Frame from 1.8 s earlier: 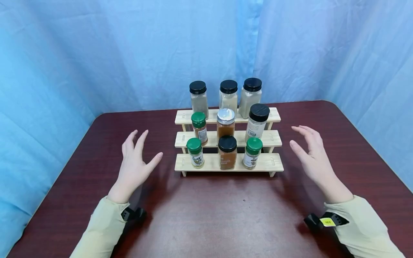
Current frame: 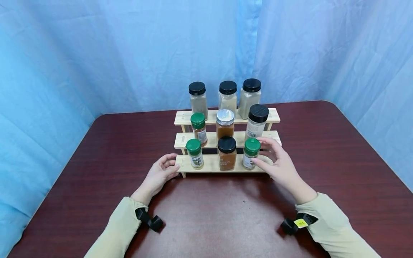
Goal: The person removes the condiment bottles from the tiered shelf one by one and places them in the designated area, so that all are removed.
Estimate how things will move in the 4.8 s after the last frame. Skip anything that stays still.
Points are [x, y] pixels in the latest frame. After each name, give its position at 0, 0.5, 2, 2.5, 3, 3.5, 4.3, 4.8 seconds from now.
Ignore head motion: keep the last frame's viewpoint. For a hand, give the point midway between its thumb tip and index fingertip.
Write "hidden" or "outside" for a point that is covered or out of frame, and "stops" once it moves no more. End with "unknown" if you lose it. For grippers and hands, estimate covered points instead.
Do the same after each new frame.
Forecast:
small green-capped spice bottle with white and purple label: [250, 153] [250, 153] [301, 139] [300, 123] [290, 124] stops
right hand: [256, 148] [254, 148] [306, 135] [304, 120] [293, 120] [291, 119] [291, 119] [295, 113]

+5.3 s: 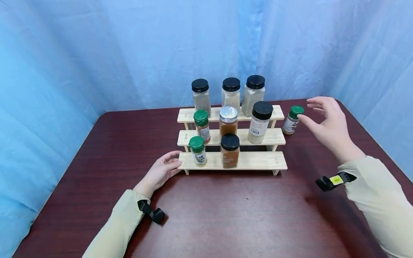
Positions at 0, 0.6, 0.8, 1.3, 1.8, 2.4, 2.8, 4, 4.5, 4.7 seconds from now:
right hand: [305, 110] [282, 129] [266, 138] [242, 152] [233, 155] [231, 154] [232, 151] [233, 153] stops

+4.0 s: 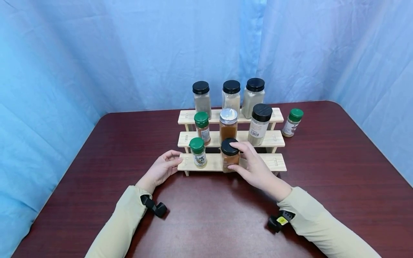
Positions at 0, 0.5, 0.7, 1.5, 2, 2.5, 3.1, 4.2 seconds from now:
black-lidded square jar of brown spice: [230, 156] [230, 156] [232, 157] [241, 162] [260, 162] [280, 161] [300, 158] [312, 140]
right hand: [233, 155] [233, 156] [234, 156] [245, 162] [263, 161] [285, 160] [304, 154] [316, 137]

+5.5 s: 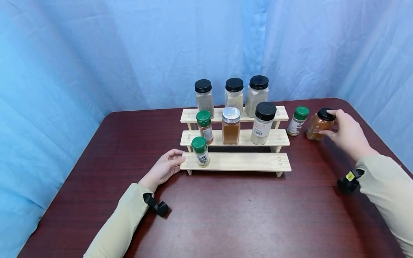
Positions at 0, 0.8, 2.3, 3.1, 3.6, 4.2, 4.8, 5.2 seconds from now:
right hand: [327, 123] [327, 118] [305, 99] [219, 135] [202, 146] [202, 151] stops

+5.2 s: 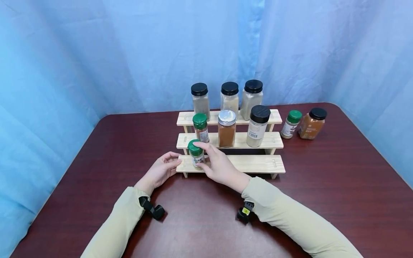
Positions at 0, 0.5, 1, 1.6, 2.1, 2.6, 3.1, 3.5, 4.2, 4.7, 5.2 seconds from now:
small green-capped bottle of pale yellow spice: [197, 154] [197, 155] [200, 159] [225, 164] [254, 162] [279, 160] [299, 159] [316, 148] [331, 133] [332, 129] [331, 125]
right hand: [199, 153] [200, 154] [203, 158] [229, 161] [258, 160] [283, 159] [303, 156] [320, 143] [337, 130] [338, 127] [339, 125]

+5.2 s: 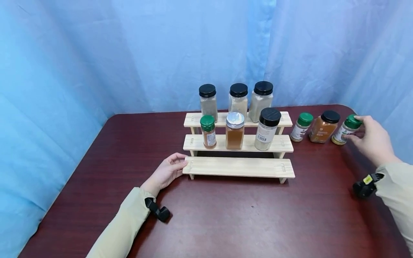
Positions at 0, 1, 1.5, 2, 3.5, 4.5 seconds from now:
right hand: [352, 128] [355, 125] [353, 117] [313, 117] [269, 129] [269, 129]

